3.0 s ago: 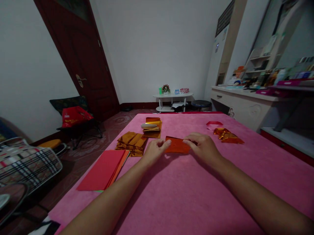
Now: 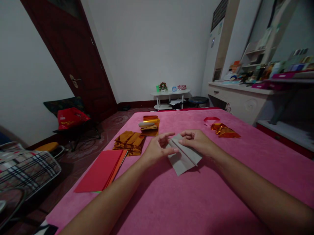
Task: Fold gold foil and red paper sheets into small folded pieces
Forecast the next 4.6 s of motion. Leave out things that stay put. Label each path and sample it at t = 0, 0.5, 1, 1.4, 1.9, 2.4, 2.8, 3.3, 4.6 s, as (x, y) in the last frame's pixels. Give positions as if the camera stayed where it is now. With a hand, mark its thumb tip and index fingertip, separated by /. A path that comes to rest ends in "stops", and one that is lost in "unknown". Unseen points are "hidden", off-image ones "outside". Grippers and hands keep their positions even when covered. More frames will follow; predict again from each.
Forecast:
gold foil sheet with white backing: (184, 156) (175, 150) (181, 148) (178, 162) (179, 163) (179, 163) (179, 163) (176, 158) (176, 158)
left hand: (179, 151)/(176, 135) (168, 136)/(167, 139) (167, 138)/(163, 147) (165, 155)/(162, 154) (161, 157)/(171, 158) (170, 162)/(171, 154) (165, 161)/(174, 164) (171, 173)/(170, 165) (171, 165)/(165, 158)
right hand: (178, 141)/(178, 140) (178, 139)/(178, 137) (182, 136)/(182, 133) (185, 152)/(182, 148) (199, 165)/(185, 158) (190, 159)/(183, 154) (197, 167)/(183, 160) (186, 160)/(187, 163) (187, 162)/(189, 158)

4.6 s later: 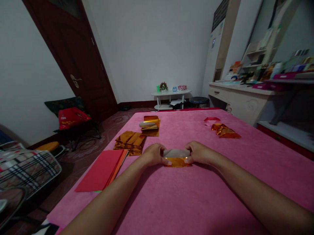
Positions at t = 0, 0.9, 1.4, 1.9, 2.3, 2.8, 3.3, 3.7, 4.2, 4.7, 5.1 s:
gold foil sheet with white backing: (177, 158) (178, 141) (178, 142) (178, 141) (173, 141) (171, 156) (172, 159) (171, 158) (171, 157) (169, 155) (171, 155)
left hand: (171, 165)/(165, 158) (161, 137)/(161, 142) (161, 135)/(162, 138) (161, 135)/(163, 136) (164, 137)/(161, 142) (164, 148)/(162, 152) (165, 151)/(165, 149) (167, 159)/(169, 156) (167, 164)/(174, 166) (170, 170)/(175, 168) (170, 163)/(170, 165)
right hand: (187, 162)/(189, 159) (197, 137)/(193, 139) (195, 136)/(192, 137) (195, 136)/(192, 133) (182, 143)/(183, 144) (177, 165)/(175, 155) (179, 166)/(178, 152) (178, 163)/(175, 163) (180, 164)/(175, 163) (180, 167)/(176, 163) (182, 163)/(175, 164)

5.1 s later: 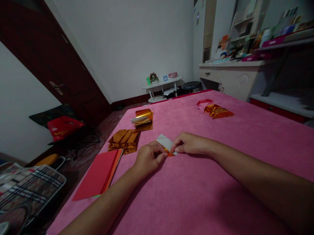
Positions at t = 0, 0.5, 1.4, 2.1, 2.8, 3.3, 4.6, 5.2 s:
gold foil sheet with white backing: (166, 146) (165, 146) (168, 145) (168, 142) (166, 140) (166, 140) (165, 140) (164, 135)
left hand: (166, 154)/(167, 155) (166, 154)/(164, 155) (167, 154)/(166, 154) (167, 153)/(170, 152) (168, 155)/(173, 154) (166, 155)/(171, 154) (169, 157)/(173, 154) (168, 150)/(170, 150)
right hand: (178, 151)/(172, 153) (176, 153)/(173, 152) (180, 156)/(179, 149) (184, 152)/(174, 147) (173, 144)/(172, 145) (174, 145)/(174, 145) (169, 146)/(163, 134) unknown

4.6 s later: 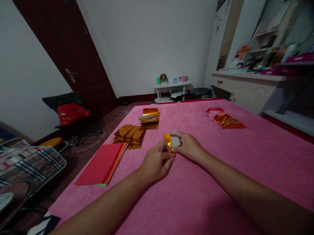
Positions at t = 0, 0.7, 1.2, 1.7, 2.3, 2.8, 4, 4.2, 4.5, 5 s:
gold foil sheet with white backing: (171, 142) (171, 137) (178, 126) (174, 124) (176, 124) (177, 126) (173, 164) (170, 165) (176, 162) (176, 161)
left hand: (173, 160)/(177, 157) (174, 153)/(175, 153) (174, 134)/(176, 139) (171, 133)/(172, 137) (175, 136)/(177, 140) (176, 137)/(177, 144) (168, 157)/(162, 150) (167, 154)/(165, 147) (177, 152)/(181, 148) (178, 143)/(176, 142)

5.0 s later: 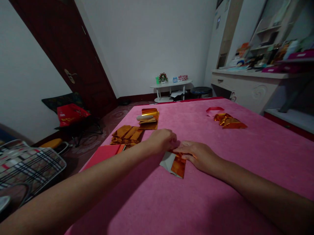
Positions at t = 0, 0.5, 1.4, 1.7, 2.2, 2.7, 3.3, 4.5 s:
left hand: (177, 144)/(175, 143) (177, 182)/(182, 173) (180, 178)/(182, 171) (179, 172)/(182, 172) (175, 167)/(171, 173) (171, 169)/(168, 172) (173, 169)/(177, 168) (163, 163)/(167, 162)
right hand: (183, 155)/(172, 153) (183, 156)/(175, 157) (181, 155)/(173, 155) (181, 155)/(173, 154) (177, 162)/(174, 158) (179, 165)/(173, 153) (177, 166)/(174, 157) (176, 166)/(174, 158)

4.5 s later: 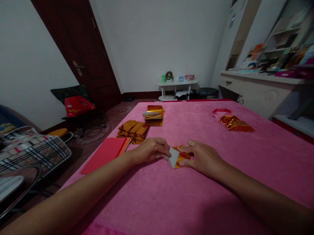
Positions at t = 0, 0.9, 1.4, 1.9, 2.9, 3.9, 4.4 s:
gold foil sheet with white backing: (178, 156) (178, 156) (179, 156) (178, 155) (174, 158) (176, 148) (177, 150)
left hand: (168, 158)/(172, 157) (178, 162)/(180, 147) (178, 160)/(187, 146) (177, 162)/(185, 146) (169, 150)/(170, 146) (170, 148)/(172, 145) (171, 150)/(172, 149)
right hand: (180, 162)/(179, 154) (180, 162)/(179, 153) (181, 162)/(178, 147) (184, 160)/(182, 151) (176, 149)/(171, 151) (184, 147)/(181, 146) (190, 157)/(184, 155)

